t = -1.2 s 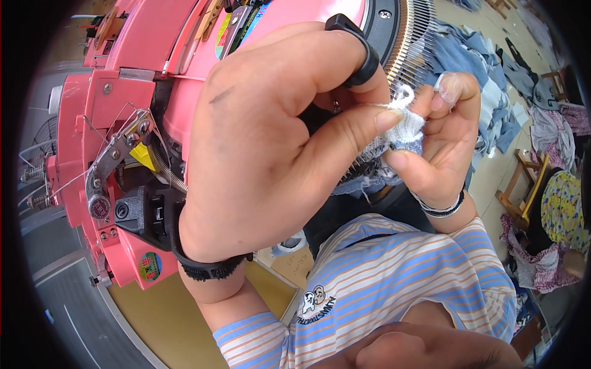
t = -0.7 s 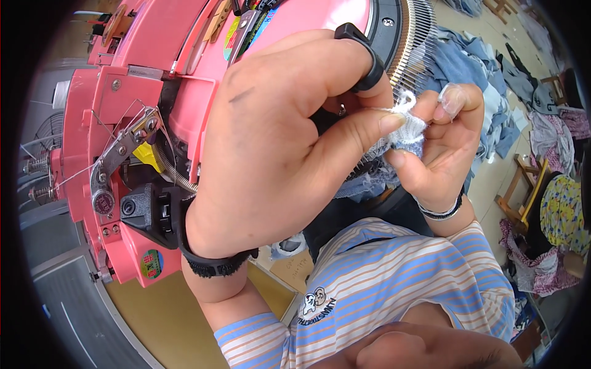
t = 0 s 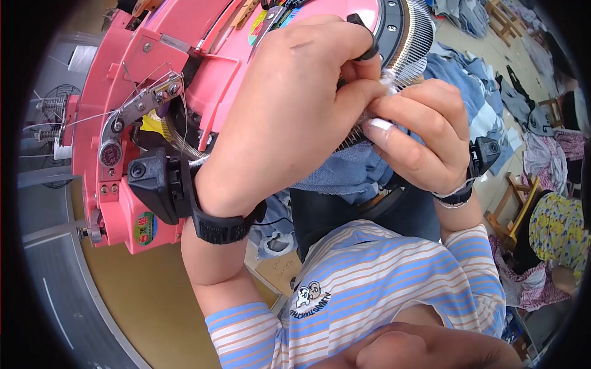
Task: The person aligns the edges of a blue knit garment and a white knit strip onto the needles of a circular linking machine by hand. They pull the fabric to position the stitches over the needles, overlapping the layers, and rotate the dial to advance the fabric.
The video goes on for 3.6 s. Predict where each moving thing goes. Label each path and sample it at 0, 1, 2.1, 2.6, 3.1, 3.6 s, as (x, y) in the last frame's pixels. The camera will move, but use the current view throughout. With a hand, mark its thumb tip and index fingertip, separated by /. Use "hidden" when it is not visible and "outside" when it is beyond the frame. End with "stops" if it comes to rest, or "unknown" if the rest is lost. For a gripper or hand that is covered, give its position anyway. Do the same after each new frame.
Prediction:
white knit strip: (386, 90) (296, 139) (302, 137) (313, 146) (308, 128) (313, 131)
blue knit garment: (342, 173) (222, 206) (236, 199) (247, 191) (247, 152) (249, 153)
left hand: (372, 94)/(362, 79) (330, 164)/(338, 161) (344, 162)/(355, 158) (372, 162)/(374, 153) (373, 140)/(369, 137) (369, 148)/(371, 146)
right hand: (381, 133)/(383, 124) (394, 162)/(392, 166) (410, 156)/(418, 147) (420, 171)/(427, 162) (437, 145)/(441, 135) (444, 150)/(438, 137)

